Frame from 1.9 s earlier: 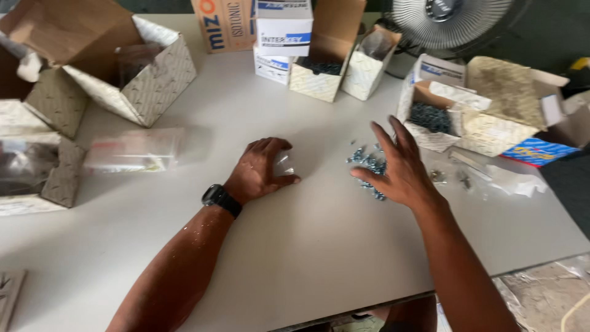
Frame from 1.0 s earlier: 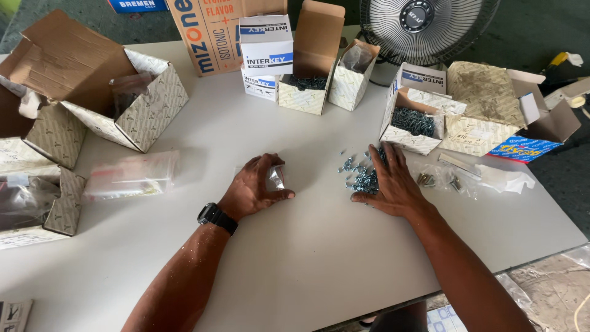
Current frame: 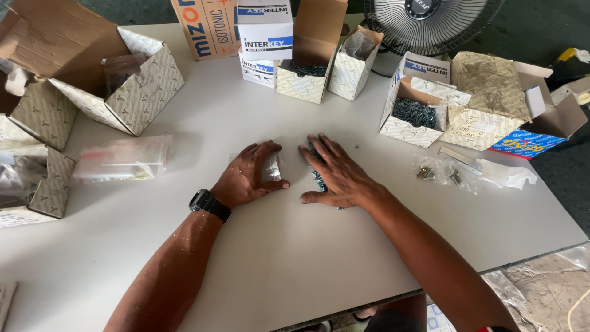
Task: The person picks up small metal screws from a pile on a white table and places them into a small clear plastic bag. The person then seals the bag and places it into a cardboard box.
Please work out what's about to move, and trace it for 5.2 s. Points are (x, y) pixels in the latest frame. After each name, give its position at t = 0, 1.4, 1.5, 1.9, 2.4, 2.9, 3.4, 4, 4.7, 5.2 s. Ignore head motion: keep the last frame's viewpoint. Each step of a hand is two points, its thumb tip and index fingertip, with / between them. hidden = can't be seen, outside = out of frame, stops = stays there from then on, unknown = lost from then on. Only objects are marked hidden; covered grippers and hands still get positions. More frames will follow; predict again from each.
small clear plastic bag: (273, 168) (257, 160) (257, 161) (254, 161) (254, 162) (257, 164) (259, 160) (259, 164) (266, 163) (268, 164)
pile of small metal screws: (320, 175) (325, 167) (324, 167) (325, 169) (319, 158) (308, 159) (311, 179) stops
left hand: (286, 188)/(279, 151) (275, 171)/(255, 144) (274, 171)/(255, 145) (272, 169)/(257, 144) (271, 169)/(257, 146) (273, 171)/(260, 149) (273, 170)/(259, 134) (274, 171)/(265, 142) (280, 171)/(273, 144) (283, 177)/(273, 147)
right hand: (297, 202)/(299, 150) (319, 191)/(331, 138) (321, 196)/(332, 138) (347, 158)/(348, 147) (326, 195)/(314, 192) (327, 184)/(322, 183) (326, 172)/(323, 161) (328, 160)/(323, 152) (331, 167)/(323, 153) (323, 168)/(319, 155)

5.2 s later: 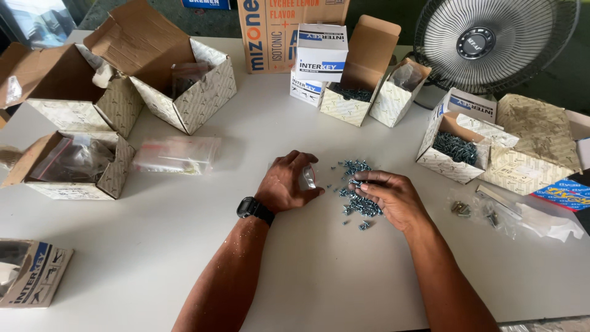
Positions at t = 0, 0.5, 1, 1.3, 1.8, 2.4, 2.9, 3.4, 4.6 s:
small clear plastic bag: (308, 177) (320, 189) (323, 193) (323, 191) (318, 194) (311, 186) (312, 188) (312, 190) (316, 192)
left hand: (321, 192)/(315, 162) (334, 202)/(331, 172) (338, 205)/(334, 177) (336, 207)/(332, 179) (332, 208)/(326, 182) (327, 199)/(321, 173) (324, 205)/(323, 173) (320, 204)/(323, 176) (328, 207)/(326, 177)
right hand: (360, 189)/(357, 175) (352, 189)/(349, 177) (340, 188)/(340, 171) (337, 186)/(343, 169) (326, 188)/(325, 165) (364, 181)/(358, 167) (345, 221)/(339, 200) (349, 201)/(346, 200) (357, 189)/(350, 175)

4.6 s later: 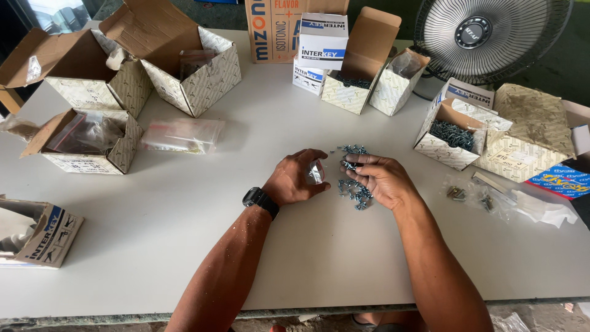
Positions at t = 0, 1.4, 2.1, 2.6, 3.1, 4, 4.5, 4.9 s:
right hand: (355, 171)/(349, 158) (333, 172)/(331, 161) (338, 174)/(333, 155) (335, 176)/(334, 149) (333, 174)/(334, 149) (346, 186)/(346, 189) (349, 188)/(348, 190) (349, 184)/(346, 177)

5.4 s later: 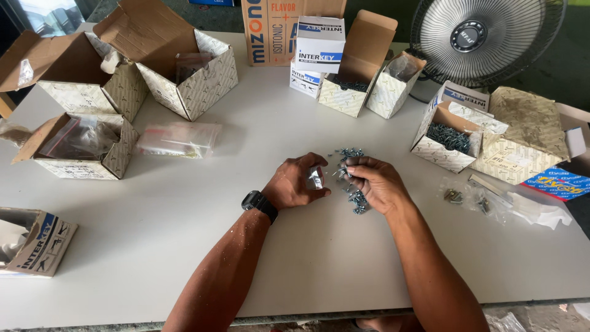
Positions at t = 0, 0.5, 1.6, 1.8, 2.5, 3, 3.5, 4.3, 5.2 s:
small clear plastic bag: (315, 178) (319, 179) (288, 150) (291, 153) (318, 177) (317, 178) (318, 179) (319, 179) (301, 156)
left hand: (326, 192)/(324, 166) (330, 193)/(327, 166) (307, 153)/(298, 135) (312, 159)/(301, 138) (328, 193)/(328, 163) (328, 193)/(328, 164) (330, 192)/(328, 165) (330, 193)/(328, 165) (320, 166)/(310, 146)
right hand: (350, 170)/(350, 161) (330, 174)/(332, 164) (356, 180)/(347, 166) (353, 177)/(349, 171) (357, 168)/(354, 159) (352, 169)/(348, 159) (340, 177)/(339, 159) (332, 177)/(337, 159) (353, 182)/(344, 169)

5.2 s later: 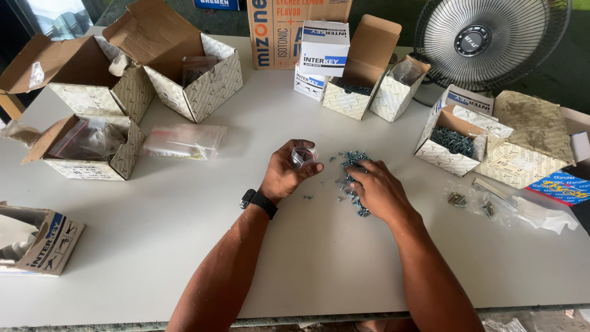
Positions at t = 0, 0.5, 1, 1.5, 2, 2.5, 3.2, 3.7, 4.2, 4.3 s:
small clear plastic bag: (303, 158) (314, 168) (287, 152) (311, 166) (314, 172) (317, 173) (308, 164) (310, 166) (313, 170) (313, 170)
left hand: (322, 168)/(312, 148) (329, 184)/(324, 160) (304, 151)/(296, 135) (327, 176)/(321, 150) (328, 183)/(324, 157) (328, 185)/(326, 159) (324, 175)/(317, 152) (325, 179)/(319, 154) stops
right hand: (355, 183)/(346, 171) (358, 178)/(353, 175) (369, 169)/(364, 164) (355, 165)/(356, 156) (351, 174)/(347, 160) (327, 174)/(335, 146) (344, 188)/(341, 182) (344, 188)/(343, 188) (348, 183)/(345, 179) (348, 182)/(345, 179)

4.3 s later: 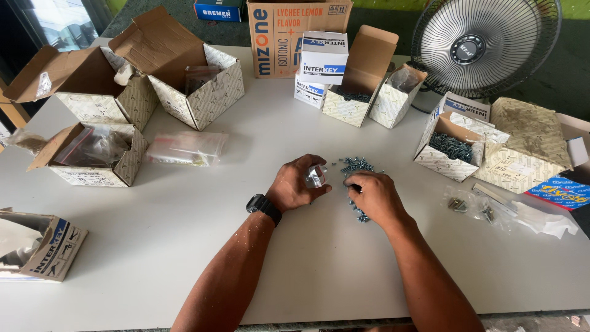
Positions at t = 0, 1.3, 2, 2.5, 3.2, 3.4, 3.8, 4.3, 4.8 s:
small clear plastic bag: (315, 176) (317, 177) (318, 178) (304, 162) (294, 156) (316, 175) stops
left hand: (328, 189)/(324, 163) (330, 191)/(325, 165) (331, 191)/(325, 166) (322, 172)/(312, 152) (317, 164)/(305, 145) (331, 189)/(325, 160) (332, 189)/(325, 162) (337, 191)/(323, 158) (335, 192)/(323, 161)
right hand: (350, 188)/(347, 185) (342, 177)/(344, 167) (330, 176)/(330, 170) (356, 173)/(363, 158) (354, 179)/(353, 172) (357, 179)/(354, 176) (360, 172)/(358, 167) (362, 167)/(366, 159) (362, 169)/(363, 161)

